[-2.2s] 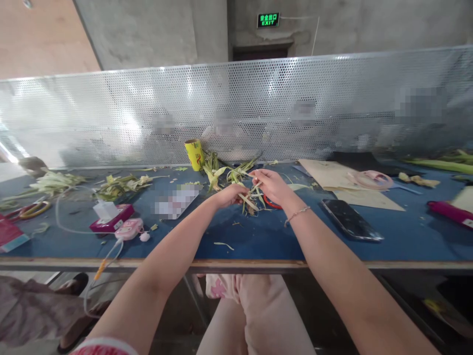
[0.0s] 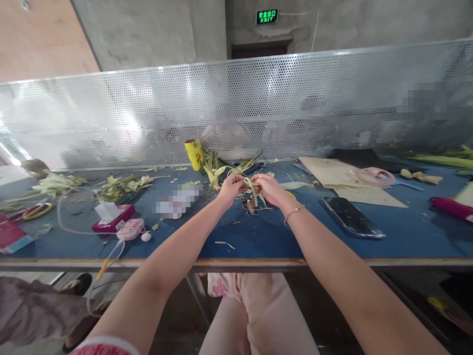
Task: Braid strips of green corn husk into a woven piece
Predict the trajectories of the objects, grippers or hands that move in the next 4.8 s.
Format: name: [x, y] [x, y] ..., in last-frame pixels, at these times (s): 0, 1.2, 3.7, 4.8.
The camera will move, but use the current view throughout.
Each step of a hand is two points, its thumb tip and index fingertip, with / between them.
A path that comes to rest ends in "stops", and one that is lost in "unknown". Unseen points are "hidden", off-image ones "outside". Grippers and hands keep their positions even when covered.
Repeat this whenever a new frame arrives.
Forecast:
pale green corn husk braid: [248, 184] [245, 184] [242, 177] [236, 185]
right hand: [254, 184]/[251, 182] [251, 177]/[244, 176] [258, 169]/[257, 167] [242, 182]/[242, 188]

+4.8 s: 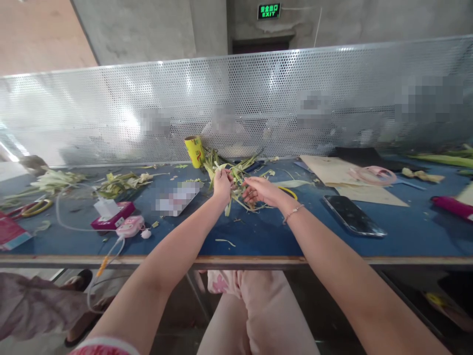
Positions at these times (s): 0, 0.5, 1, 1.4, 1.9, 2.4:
pale green corn husk braid: [236, 183] [231, 184] [241, 177] [245, 177] [243, 181] [243, 180]
left hand: [225, 170]/[229, 172] [214, 170]/[218, 171] unknown
right hand: [243, 180]/[243, 186] [233, 189]/[230, 187] [245, 174]/[245, 171] [246, 175]/[246, 172] [247, 182]/[240, 177] [249, 181]/[241, 176]

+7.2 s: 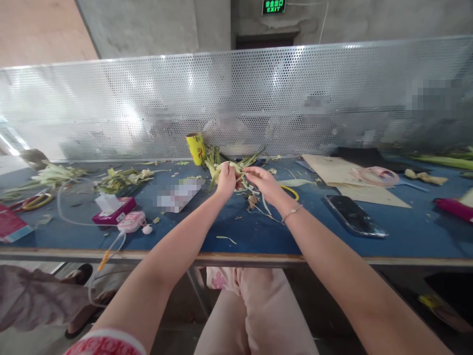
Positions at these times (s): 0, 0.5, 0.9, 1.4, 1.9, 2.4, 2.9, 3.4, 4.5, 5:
pale green corn husk braid: [240, 174] [249, 175] [250, 176] [250, 175] [249, 177] [248, 175] [248, 172] [243, 170] [246, 177] [253, 179]
left hand: [234, 166]/[234, 169] [250, 170]/[243, 176] [251, 172]/[247, 176] [249, 170]/[246, 179] [247, 172]/[246, 179] [245, 174]/[241, 179] [246, 170]/[244, 175] [239, 168]/[239, 171] [223, 159]/[230, 166] [248, 172]/[252, 175]
right hand: [245, 175]/[243, 171] [249, 173]/[259, 170] [248, 172]/[255, 178] [251, 167]/[258, 174] [251, 175]/[253, 179] [250, 174]/[252, 178] [246, 167]/[250, 172] [245, 167]/[250, 171] [255, 176]/[262, 178] [254, 174]/[256, 177]

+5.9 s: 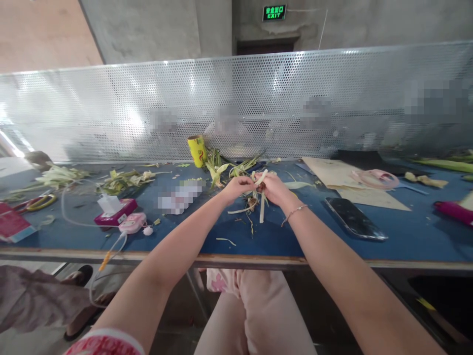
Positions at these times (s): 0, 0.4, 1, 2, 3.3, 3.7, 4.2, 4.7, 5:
pale green corn husk braid: [258, 184] [250, 186] [243, 184] [253, 192] [252, 189] [253, 191] stops
left hand: [260, 187]/[254, 188] [252, 177]/[246, 180] [244, 171]/[241, 174] [252, 193]/[255, 194] [251, 184]/[243, 188] [255, 196]/[252, 196] [254, 181]/[249, 194] [254, 179]/[248, 191] [257, 186]/[253, 198]
right hand: [252, 176]/[256, 178] [256, 179]/[259, 169] [250, 185]/[237, 176] [254, 174]/[253, 183] [255, 170]/[264, 181] [246, 181]/[251, 186] [254, 174]/[253, 183] [255, 176]/[256, 188] [252, 174]/[251, 179]

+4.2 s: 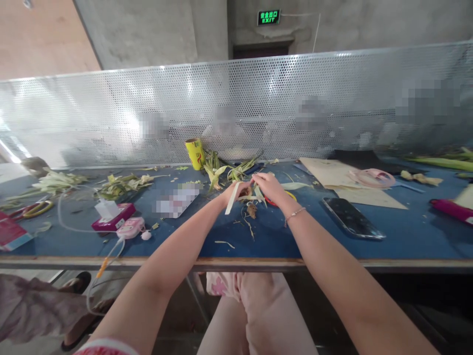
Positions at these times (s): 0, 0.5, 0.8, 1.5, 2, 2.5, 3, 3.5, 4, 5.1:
pale green corn husk braid: [249, 192] [250, 192] [251, 195] [249, 184] [248, 182] [249, 183] [252, 188] [254, 190] [251, 192] [250, 186]
left hand: [252, 183]/[248, 195] [252, 181]/[246, 193] [255, 188]/[251, 199] [245, 171]/[247, 181] [242, 172]/[243, 180] [240, 173]/[239, 178] [248, 181]/[248, 186] [249, 183]/[249, 184] [252, 185]/[252, 187] [249, 184]/[247, 178]
right hand: [252, 176]/[251, 185] [253, 177]/[255, 190] [250, 175]/[249, 180] [254, 179]/[253, 179] [262, 166]/[260, 167] [265, 163]/[261, 165] [262, 166]/[260, 165] [257, 166]/[261, 177] [247, 176]/[259, 174] [251, 176]/[259, 176]

